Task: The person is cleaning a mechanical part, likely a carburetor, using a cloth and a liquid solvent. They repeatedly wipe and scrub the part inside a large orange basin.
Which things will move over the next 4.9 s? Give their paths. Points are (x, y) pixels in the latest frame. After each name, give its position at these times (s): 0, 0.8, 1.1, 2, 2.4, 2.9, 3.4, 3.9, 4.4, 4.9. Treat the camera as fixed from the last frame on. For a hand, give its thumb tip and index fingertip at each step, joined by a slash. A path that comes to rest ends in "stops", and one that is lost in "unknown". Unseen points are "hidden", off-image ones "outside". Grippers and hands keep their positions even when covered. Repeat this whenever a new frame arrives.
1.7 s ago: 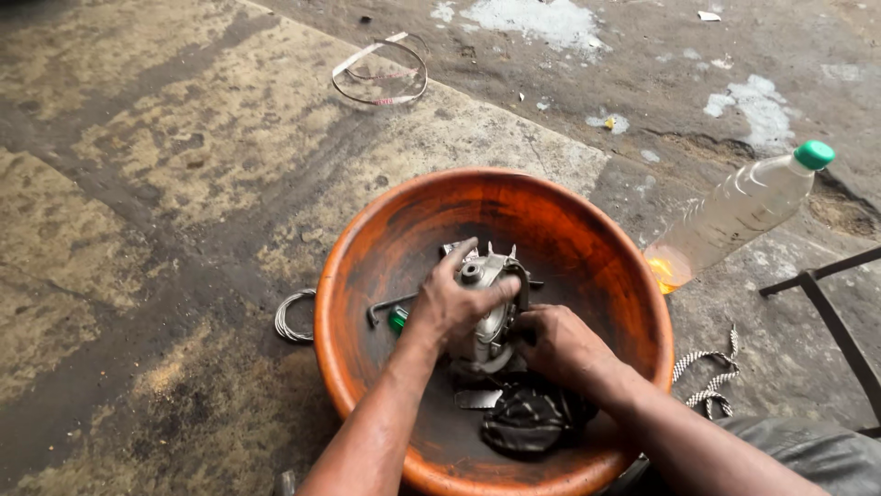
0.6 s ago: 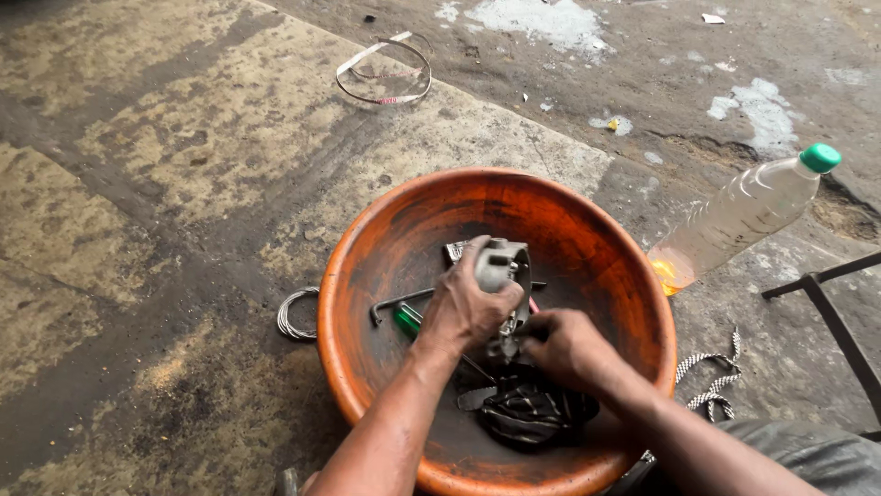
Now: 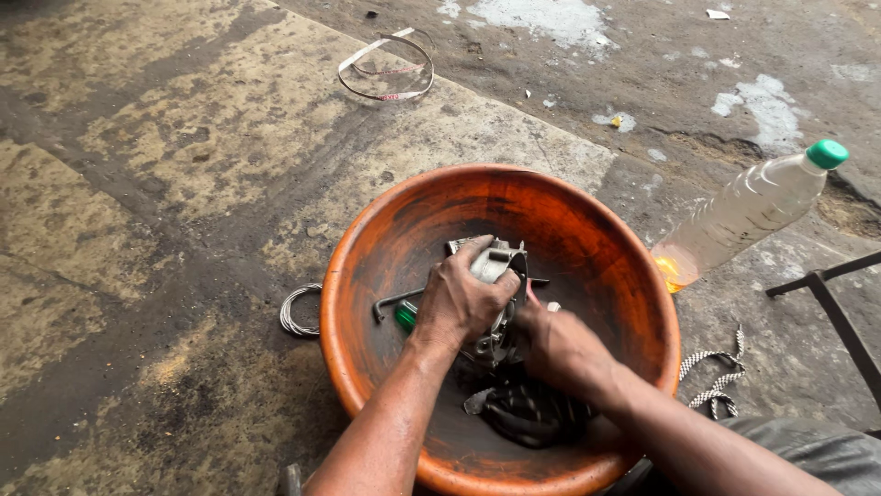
silver metal engine casing: (496, 303) (500, 307) (501, 304) (492, 300) (486, 293) stops
black cloth with white stripes: (530, 413) (530, 413) (530, 413) (542, 384) (527, 336) (516, 341) (517, 348) (509, 307) (512, 334) (524, 321)
left hand: (508, 277)/(482, 241) (505, 281)/(484, 246) (509, 280)/(490, 242) (485, 266)/(467, 236) (486, 266)/(466, 236) (477, 261)/(471, 243) (476, 256)/(465, 240) (469, 237)/(458, 246) stops
right hand: (523, 330)/(516, 329) (533, 327)/(527, 322) (521, 363)/(505, 352) (551, 332)/(555, 325) (520, 366)/(516, 317) (526, 309)/(504, 293) (514, 359)/(484, 331) (509, 346)/(473, 298) (512, 345)/(475, 315) (547, 308)/(518, 286)

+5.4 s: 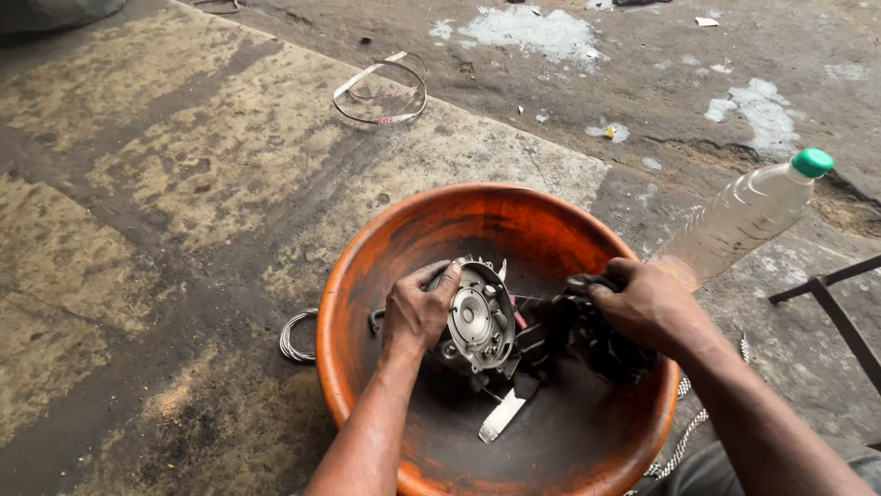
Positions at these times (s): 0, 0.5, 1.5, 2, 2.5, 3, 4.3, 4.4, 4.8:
black cloth with white stripes: (592, 331) (528, 338) (537, 309) (518, 315) (523, 320) (519, 320) (518, 333) stops
flat metal scraper blade: (501, 416) (501, 416) (501, 416) (501, 416) (501, 416) (501, 416) (556, 298) (550, 303) (548, 308)
left hand: (456, 264)/(447, 262) (470, 272)/(458, 262) (472, 270)/(455, 256) (473, 273)/(457, 254) (473, 272)/(456, 256) stops
right hand: (588, 292)/(600, 282) (518, 370)/(494, 351) (526, 344)/(500, 324) (529, 346)/(500, 324) (517, 341)/(500, 334) (511, 355)/(494, 330) (524, 324)/(523, 311) (521, 329)/(521, 323) (520, 330)/(527, 328)

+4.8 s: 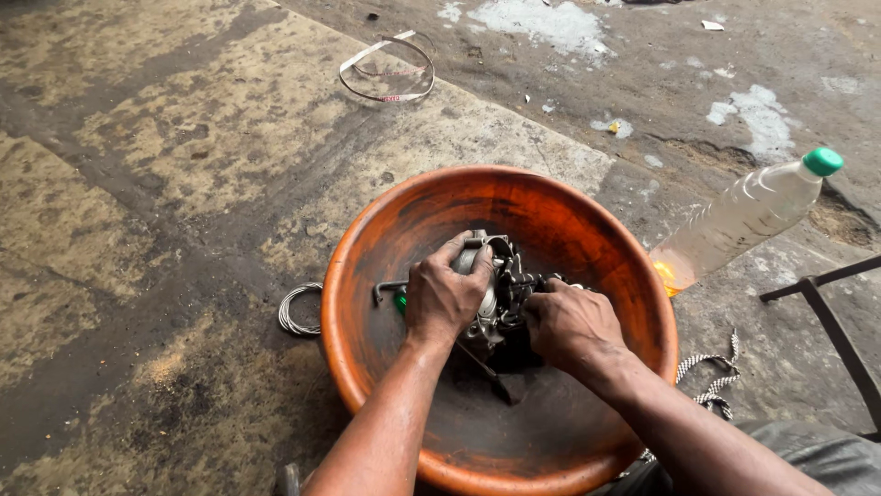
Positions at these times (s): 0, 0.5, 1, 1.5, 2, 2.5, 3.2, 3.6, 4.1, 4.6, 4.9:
silver metal engine casing: (486, 291) (486, 287) (486, 287) (487, 288) (487, 288) (490, 288) (489, 293) (489, 291) (492, 290) (495, 279) (500, 280)
black cloth with white stripes: (522, 314) (532, 299) (542, 299) (542, 296) (548, 298) (549, 298) (539, 305) (553, 309) (536, 328) (559, 302) (558, 301)
left hand: (488, 249)/(468, 234) (487, 250)/(467, 237) (491, 251)/(472, 236) (491, 251)/(473, 235) (491, 253)/(473, 237) (490, 256)/(471, 237) (492, 261)/(474, 240) (490, 259)/(472, 239) (487, 258)/(470, 238) (495, 261)/(474, 236) (508, 262)/(486, 233)
right hand: (527, 316)/(533, 315) (513, 325)/(513, 319) (510, 336)/(511, 330) (514, 332)/(516, 328) (511, 333)/(517, 338) (514, 330)/(515, 326) (501, 345)/(505, 348) (513, 346)/(509, 340) (537, 326)/(530, 318) (509, 329)/(505, 326) (505, 333)/(503, 336)

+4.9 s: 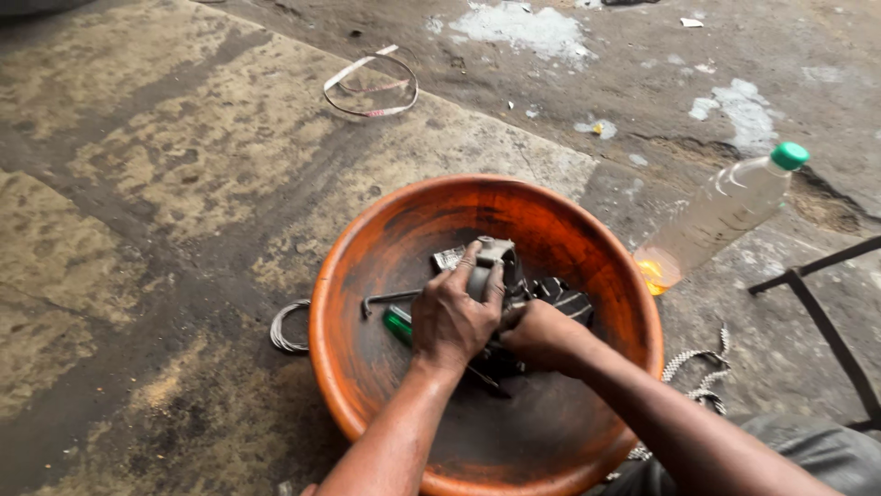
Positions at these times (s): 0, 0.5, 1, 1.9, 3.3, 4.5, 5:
silver metal engine casing: (493, 285) (488, 281) (487, 286) (485, 285) (481, 298) (492, 312) (483, 312)
black cloth with white stripes: (553, 303) (552, 310) (554, 305) (549, 302) (594, 287) (570, 333) (545, 344)
flat metal scraper blade: hidden hidden hidden hidden hidden (572, 269) (535, 315)
left hand: (499, 267)/(477, 239) (496, 267)/(473, 238) (491, 268)/(470, 242) (484, 259)/(464, 238) (465, 256)/(451, 244) (478, 264)/(466, 261) (469, 263)/(461, 264)
right hand: (501, 337)/(500, 340) (503, 339)/(494, 327) (511, 330)/(506, 328) (508, 339)/(511, 335) (644, 230)/(629, 225) (578, 296)/(568, 252) (545, 350)/(529, 305)

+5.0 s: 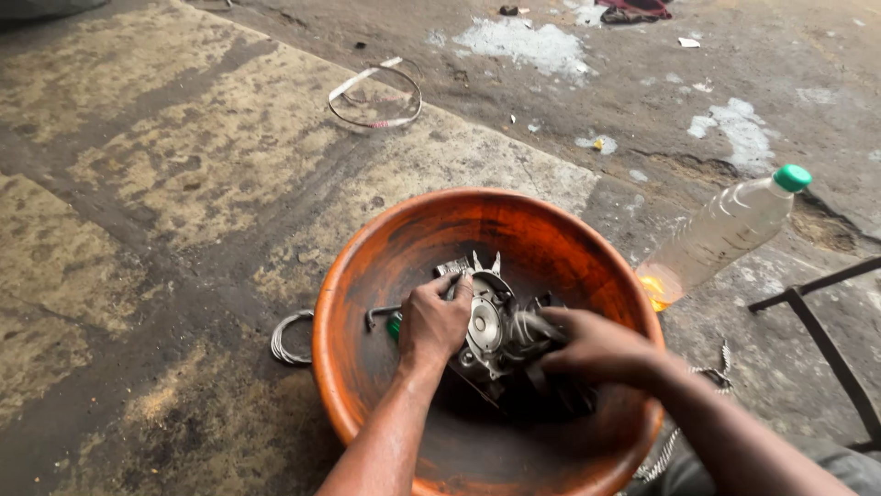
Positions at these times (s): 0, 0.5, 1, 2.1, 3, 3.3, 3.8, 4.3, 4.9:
black cloth with white stripes: (544, 358) (558, 314) (554, 332) (562, 373) (565, 327) stops
flat metal scraper blade: (534, 328) (512, 325) (511, 310) (533, 321) hidden hidden hidden hidden hidden
left hand: (468, 276)/(460, 277) (467, 273)/(456, 272) (461, 271)/(453, 271) (463, 282)/(457, 275) (454, 277)/(450, 281) (462, 277)/(456, 285) (462, 280)/(455, 285) (463, 283)/(459, 292) (461, 281)/(458, 299)
right hand: (544, 364)/(528, 318) (527, 346)/(517, 288) (520, 336)/(503, 287) (559, 354)/(552, 342) (505, 312)/(492, 291) (502, 313)/(497, 295) (504, 314)/(499, 299) stops

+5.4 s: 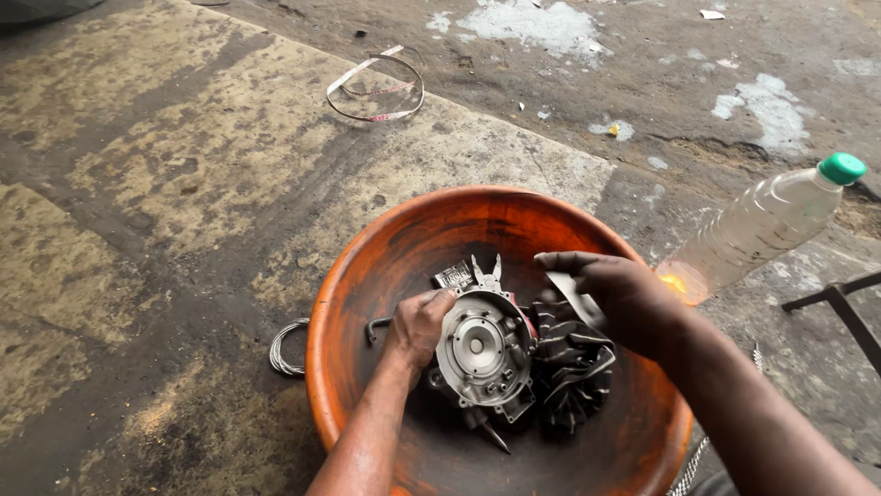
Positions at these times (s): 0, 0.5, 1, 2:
flat metal scraper blade: (575, 299) (518, 276) (507, 288) hidden
left hand: (452, 289)/(458, 313) (469, 287)/(473, 299) (466, 282)/(472, 304) (468, 284)/(467, 328)
right hand: (566, 286)/(530, 257) (506, 303)/(502, 301) (501, 307)/(491, 299) (511, 319)/(491, 302)

